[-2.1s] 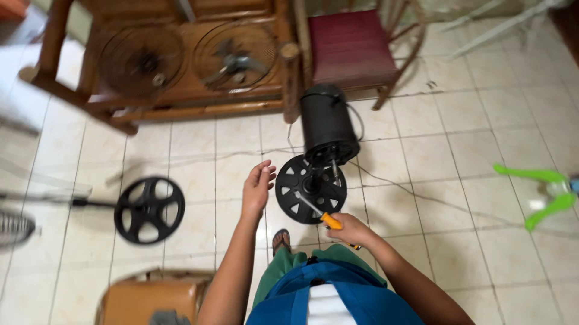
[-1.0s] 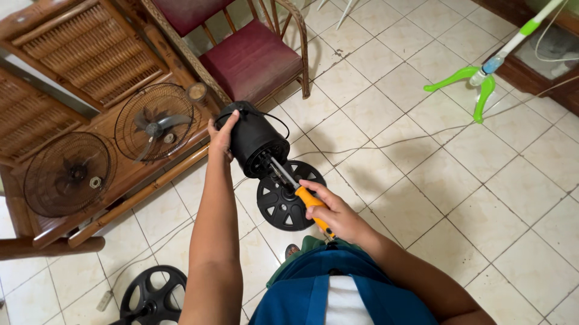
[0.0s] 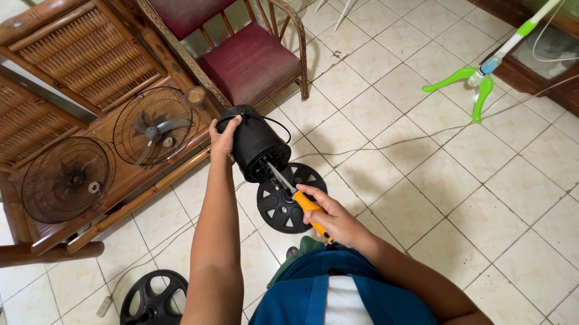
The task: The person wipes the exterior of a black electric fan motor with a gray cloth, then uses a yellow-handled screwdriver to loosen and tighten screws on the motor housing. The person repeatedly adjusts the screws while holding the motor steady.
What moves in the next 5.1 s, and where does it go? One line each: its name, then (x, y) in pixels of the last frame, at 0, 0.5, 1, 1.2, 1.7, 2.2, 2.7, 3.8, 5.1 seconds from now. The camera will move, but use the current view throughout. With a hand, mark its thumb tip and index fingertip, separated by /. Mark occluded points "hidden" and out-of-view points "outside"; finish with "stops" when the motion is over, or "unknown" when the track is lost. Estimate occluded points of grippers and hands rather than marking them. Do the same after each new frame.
left hand: (238, 118)/(215, 119) (239, 118)/(217, 119) (242, 118)/(223, 115) (242, 118)/(223, 115) (242, 117)/(224, 114) (244, 117)/(225, 114) (243, 117)/(225, 114) (251, 111)/(244, 113) (251, 111)/(242, 115)
right hand: (310, 214)/(299, 188) (311, 214)/(300, 187) (308, 211)/(298, 187) (308, 211)/(298, 186) (306, 212)/(298, 186) (304, 217)/(295, 185) (312, 223)/(313, 193) (314, 225)/(312, 201) (321, 230)/(311, 200)

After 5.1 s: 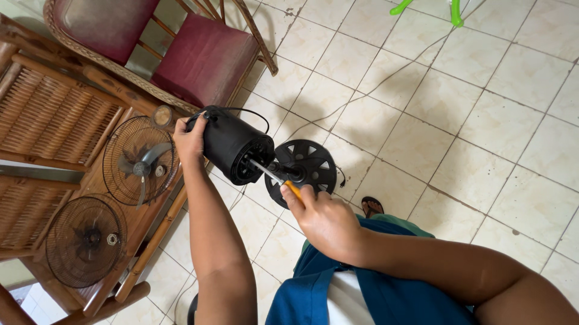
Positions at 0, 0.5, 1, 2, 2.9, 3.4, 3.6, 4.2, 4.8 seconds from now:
yellow-handled screwdriver: (287, 185) (284, 185) (274, 184) (286, 190) (285, 187) (282, 185) (282, 185) (282, 183) (294, 188)
left hand: (203, 114)/(197, 122) (200, 115)/(197, 121) (186, 116)/(164, 124) (263, 168)/(274, 171) (261, 170)/(272, 160) (257, 164)/(265, 157) (256, 163)/(264, 156) (253, 159)/(265, 153) (267, 165)/(275, 159)
right hand: (308, 211)/(286, 186) (292, 199)/(289, 182) (301, 198)/(290, 178) (306, 183)/(293, 184) (304, 218)/(299, 190) (308, 218)/(281, 214) (306, 221)/(293, 180) (304, 214)/(284, 209) (317, 188)/(296, 191)

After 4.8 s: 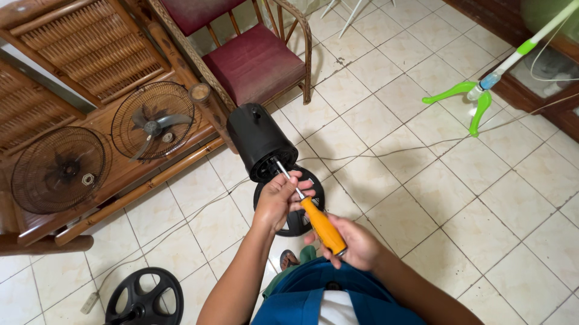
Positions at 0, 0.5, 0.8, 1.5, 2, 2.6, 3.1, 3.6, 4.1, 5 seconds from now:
yellow-handled screwdriver: (309, 208) (312, 212) (308, 214) (307, 211) (308, 211) (308, 210) (309, 211) (314, 215) (313, 207) (320, 196)
left hand: (293, 178)/(300, 176) (265, 114)/(249, 96) (277, 125)/(260, 107) (278, 127)/(260, 108) (278, 127)/(261, 108) (278, 127)/(261, 108) (279, 127)/(261, 108) (285, 128)/(267, 110) (283, 129)/(265, 110) (265, 178)/(270, 185)
right hand: (333, 216)/(310, 211) (331, 224)/(313, 206) (327, 225)/(309, 205) (325, 221)/(308, 203) (326, 220)/(309, 202) (326, 221)/(310, 202) (327, 220)/(310, 203) (327, 227)/(315, 207) (322, 234)/(323, 197) (338, 228)/(321, 209)

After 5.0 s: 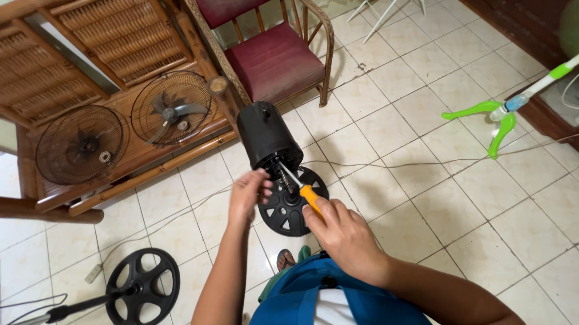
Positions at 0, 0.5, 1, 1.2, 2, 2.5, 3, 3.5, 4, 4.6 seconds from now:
yellow-handled screwdriver: (308, 194) (306, 204) (305, 207) (305, 207) (306, 206) (308, 208) (311, 210) (322, 211) (313, 213) (310, 212)
left hand: (262, 172)/(267, 179) (281, 167)/(283, 164) (283, 163)/(285, 164) (283, 164)/(284, 165) (282, 163)/(282, 162) (284, 166)/(284, 161) (286, 167)/(285, 163) (273, 171)/(272, 173) (291, 128)/(272, 103) (290, 134)/(272, 104)
right hand: (323, 228)/(308, 207) (315, 241)/(304, 227) (324, 238)/(313, 236) (328, 240)/(315, 241) (320, 239)/(312, 236) (316, 244)/(318, 228) (317, 247)/(323, 223) (337, 225)/(318, 216) (328, 224)/(314, 210) (325, 224)/(312, 210)

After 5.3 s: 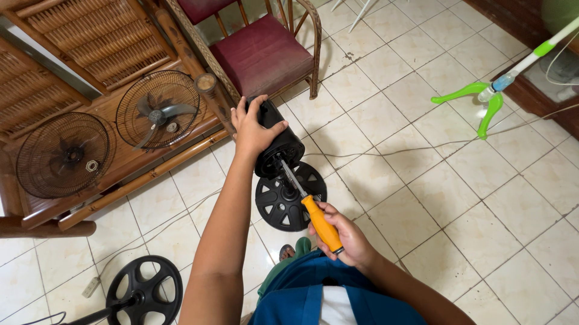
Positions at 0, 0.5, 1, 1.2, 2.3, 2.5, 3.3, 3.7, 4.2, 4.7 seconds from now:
right hand: (328, 215)/(312, 202) (314, 225)/(315, 196) (327, 218)/(327, 194) (312, 230)/(309, 212) (314, 202)/(298, 210) (311, 204)/(304, 206) (302, 200)/(295, 202) (307, 196)/(293, 198) (299, 194)/(298, 204) (309, 193)/(294, 195)

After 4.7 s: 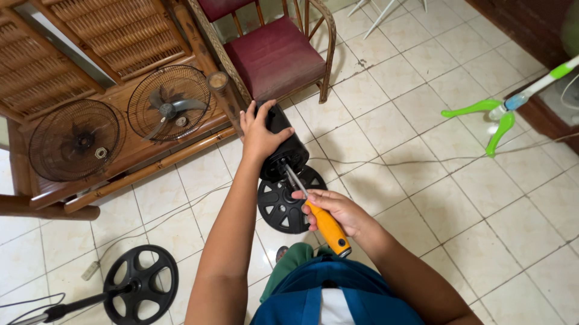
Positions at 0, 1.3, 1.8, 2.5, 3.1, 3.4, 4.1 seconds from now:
yellow-handled screwdriver: (314, 209) (306, 197) (310, 201) (310, 203) (309, 203) (313, 200) (314, 198)
left hand: (292, 134)/(274, 103) (282, 126)/(263, 94) (292, 127)/(272, 95) (286, 136)/(269, 111) (291, 167)/(295, 174) (292, 164)/(295, 172) (289, 161)/(292, 167)
right hand: (310, 195)/(295, 195) (304, 181)/(294, 188) (302, 185)/(291, 191) (302, 187)/(292, 190) (302, 186)/(304, 184) (320, 182)/(304, 189) (330, 205)/(314, 202)

